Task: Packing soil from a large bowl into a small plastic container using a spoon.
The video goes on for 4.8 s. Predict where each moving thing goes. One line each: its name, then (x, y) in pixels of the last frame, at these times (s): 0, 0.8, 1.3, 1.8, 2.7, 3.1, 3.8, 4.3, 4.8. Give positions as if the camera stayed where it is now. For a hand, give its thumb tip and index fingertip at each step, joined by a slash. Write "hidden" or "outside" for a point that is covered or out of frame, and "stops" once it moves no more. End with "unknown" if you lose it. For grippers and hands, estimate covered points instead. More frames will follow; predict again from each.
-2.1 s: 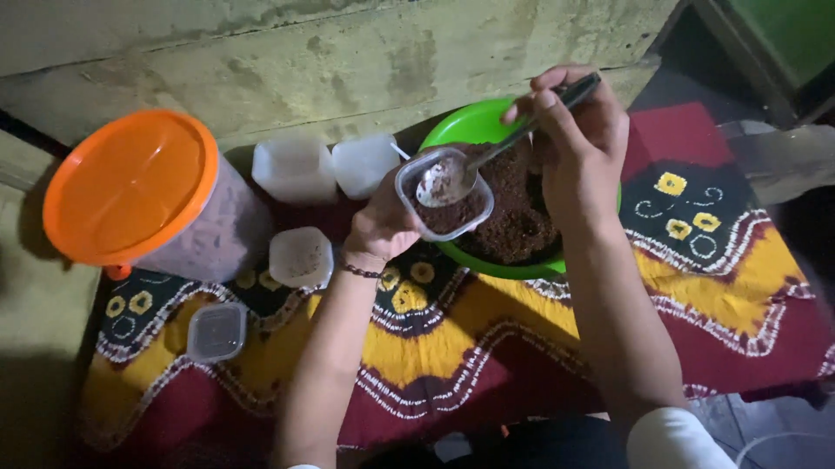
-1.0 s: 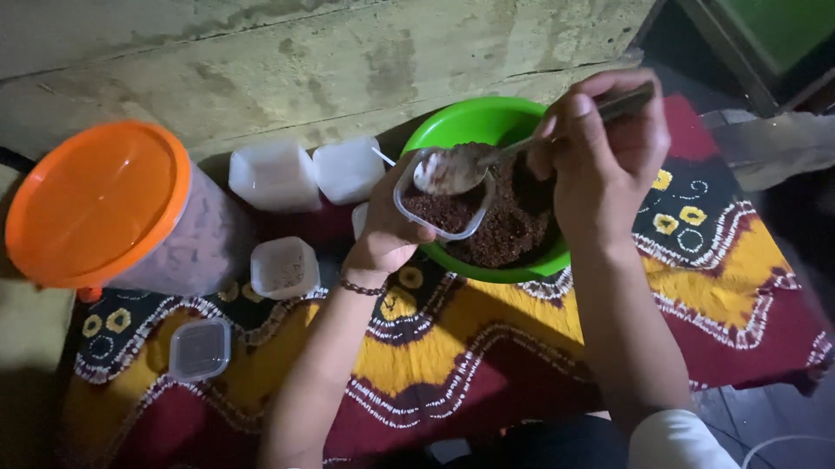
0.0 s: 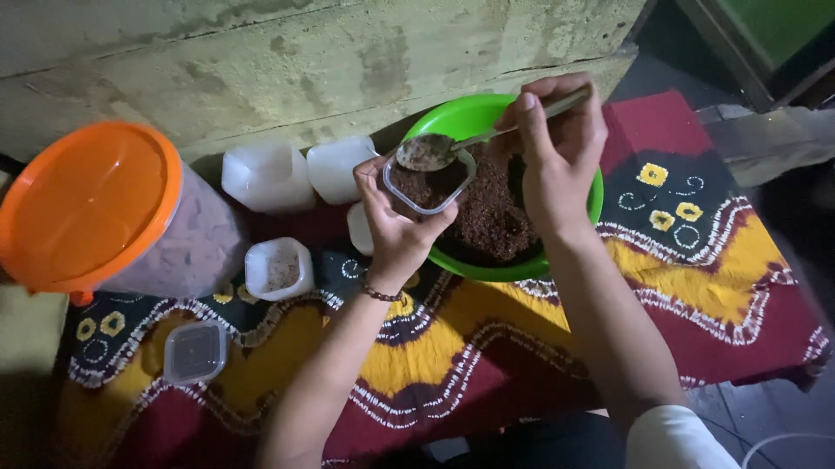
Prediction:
small clear plastic container with soil: (429, 176) (418, 179) (419, 177) (415, 213) (422, 310) (430, 319) (434, 325) (437, 330) (441, 336)
metal spoon: (488, 134) (482, 146) (483, 144) (470, 169) (467, 303) (477, 310) (479, 326) (482, 327) (490, 313)
left hand: (452, 209)/(394, 163) (456, 204)/(383, 182) (450, 214)/(389, 177) (457, 231)/(370, 195) (461, 325)/(419, 286) (477, 334)/(430, 291) (476, 336)/(429, 301) (473, 340)/(437, 301) (478, 352)/(431, 304)
right hand: (524, 99)/(536, 91) (517, 103)/(527, 98) (514, 103)/(527, 98) (485, 127)/(490, 122) (482, 295)/(481, 288) (501, 301)/(502, 296) (498, 327)/(506, 330) (498, 324)/(503, 325) (509, 305)/(509, 306)

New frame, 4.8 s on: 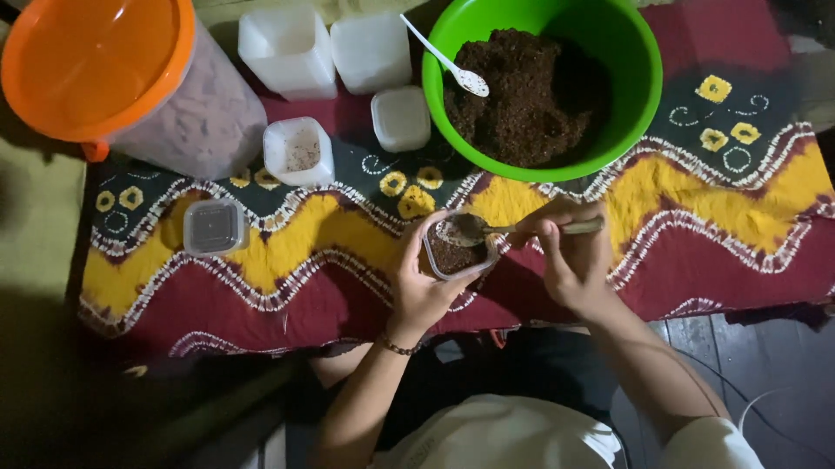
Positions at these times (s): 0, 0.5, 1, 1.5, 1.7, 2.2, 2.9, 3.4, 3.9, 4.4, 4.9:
small clear plastic container with soil: (458, 246) (457, 244) (449, 251) (445, 247) (440, 251) (445, 253) (446, 255) (449, 263) (452, 244) (447, 232) (454, 235)
metal spoon: (517, 228) (515, 227) (512, 224) (509, 226) (510, 238) (509, 248) (499, 246) (506, 243) (516, 226) (518, 219) (512, 211)
left hand: (494, 266)/(451, 212) (491, 282)/(434, 206) (458, 293)/(447, 215) (415, 263)/(443, 207) (416, 254)/(434, 205) (405, 241)/(448, 217) (428, 254)/(459, 238) (430, 241)/(467, 247) (410, 208)/(466, 227) (413, 239)/(435, 207) (464, 280)/(431, 206)
right hand: (540, 221)/(539, 222) (542, 219)/(544, 219) (544, 211)/(543, 206) (534, 211)/(541, 211) (535, 233)/(542, 233) (531, 252)/(540, 248) (524, 241)/(529, 237) (537, 226)/(537, 223) (555, 208)/(559, 206) (556, 197)/(558, 197) (547, 189)/(549, 189)

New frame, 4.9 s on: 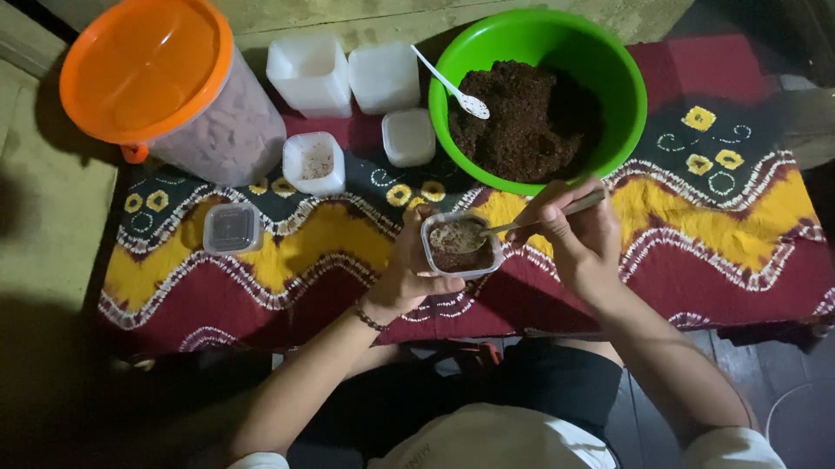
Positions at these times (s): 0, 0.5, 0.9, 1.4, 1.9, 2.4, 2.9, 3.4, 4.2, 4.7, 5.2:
small clear plastic container with soil: (461, 246) (455, 242) (455, 243) (448, 234) (449, 247) (454, 253) stops
metal spoon: (517, 224) (515, 224) (510, 233) (509, 228) (519, 236) (506, 248) (505, 244) (510, 237) (522, 244) stops
left hand: (469, 290)/(439, 219) (491, 281)/(459, 200) (499, 285)/(459, 213) (487, 256)/(444, 208) (495, 278)/(451, 220) (496, 292)/(456, 226) (499, 285)/(455, 225) (500, 287)/(456, 225) (479, 281)/(441, 226) (497, 268)/(448, 217) (508, 278)/(453, 223)
right hand: (550, 204)/(552, 205) (547, 210)/(551, 206) (532, 227)/(533, 223) (528, 226)/(534, 223) (542, 229)/(547, 230) (526, 236)/(529, 239) (527, 233)/(525, 236) (535, 232)/(537, 231) (542, 249)/(552, 249) (534, 252)/(543, 256) (540, 242)/(543, 243)

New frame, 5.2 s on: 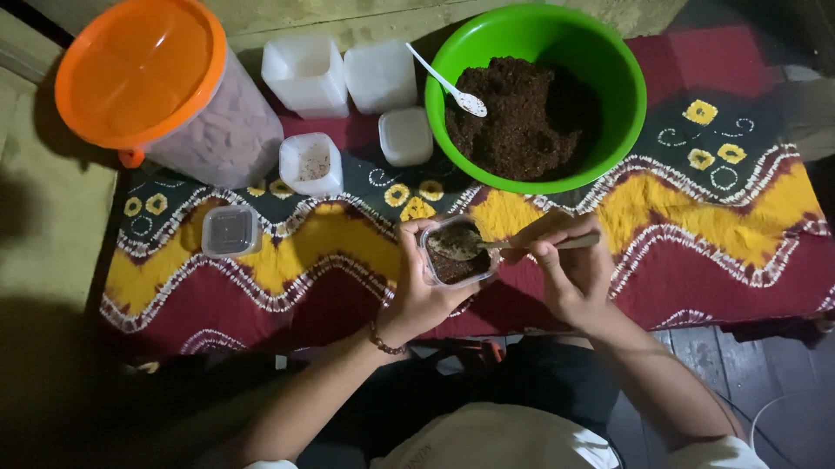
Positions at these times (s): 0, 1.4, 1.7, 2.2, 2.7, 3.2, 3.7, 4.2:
small clear plastic container with soil: (457, 253) (453, 248) (452, 257) (454, 248) (452, 251) (448, 244) (450, 225) (451, 234)
metal spoon: (514, 244) (522, 256) (518, 254) (522, 243) (517, 241) (518, 238) (518, 228) (502, 216)
left hand: (507, 278)/(451, 224) (487, 269)/(442, 220) (496, 300)/(451, 232) (491, 294)/(450, 222) (485, 301)/(455, 225) (486, 293)/(447, 218) (486, 262)/(449, 199) (478, 265)/(438, 206)
right hand: (538, 243)/(541, 243) (540, 270)/(545, 266) (555, 252)/(557, 249) (560, 223)/(564, 222) (548, 224)/(549, 223) (554, 220)/(554, 217) (549, 223)/(541, 215) (531, 205)/(521, 202)

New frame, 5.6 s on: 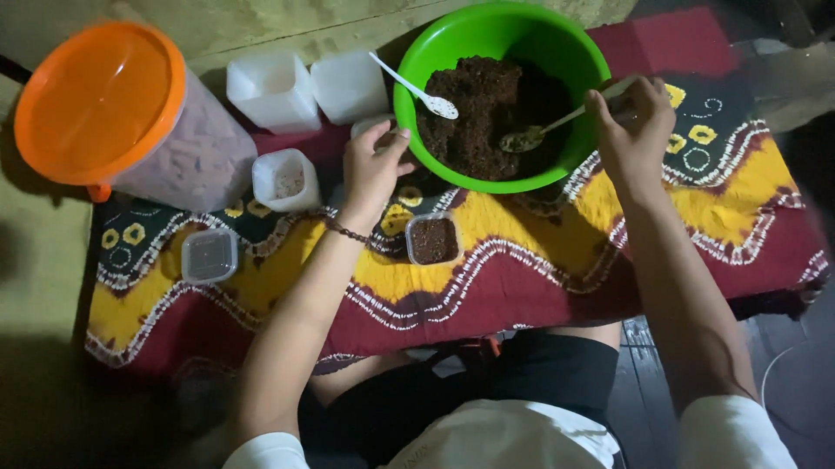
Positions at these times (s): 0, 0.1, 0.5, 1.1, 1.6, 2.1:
metal spoon: (566, 117) (569, 118) (579, 113) (654, 121) stops
large green bowl of soil: (502, 98) (504, 98) (513, 94) (592, 97) stops
left hand: (408, 132)/(396, 125) (408, 133)/(404, 123) (414, 126)/(414, 112) (491, 120)/(492, 112) (486, 120)/(476, 100) (436, 273)/(407, 190)
right hand: (592, 98)/(604, 99) (594, 99)/(606, 83) (609, 92)/(605, 95) (686, 104)/(682, 107) (694, 98)/(685, 106) (532, 242)/(538, 189)

